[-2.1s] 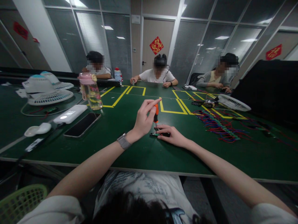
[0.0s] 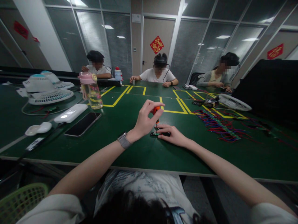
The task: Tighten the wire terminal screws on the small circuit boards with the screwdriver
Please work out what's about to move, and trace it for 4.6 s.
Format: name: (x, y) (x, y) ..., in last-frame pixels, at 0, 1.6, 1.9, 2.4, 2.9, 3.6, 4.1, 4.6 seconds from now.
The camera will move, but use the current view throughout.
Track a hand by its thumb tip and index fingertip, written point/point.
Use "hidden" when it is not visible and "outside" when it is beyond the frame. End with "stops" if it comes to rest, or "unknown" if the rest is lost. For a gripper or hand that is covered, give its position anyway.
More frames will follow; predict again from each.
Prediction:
left hand: (161, 110)/(165, 106) (156, 107)/(162, 104) (159, 108)/(163, 103) stops

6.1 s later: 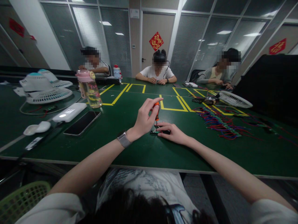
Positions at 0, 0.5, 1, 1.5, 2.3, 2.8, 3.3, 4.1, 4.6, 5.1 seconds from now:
left hand: (158, 106)/(164, 100) (157, 106)/(162, 98) (155, 105)/(162, 98) (156, 105)/(162, 97) (158, 106)/(163, 98) (158, 106)/(164, 98) (160, 106)/(165, 97) (167, 110)/(169, 105) (168, 105)/(173, 104) (166, 107)/(169, 101)

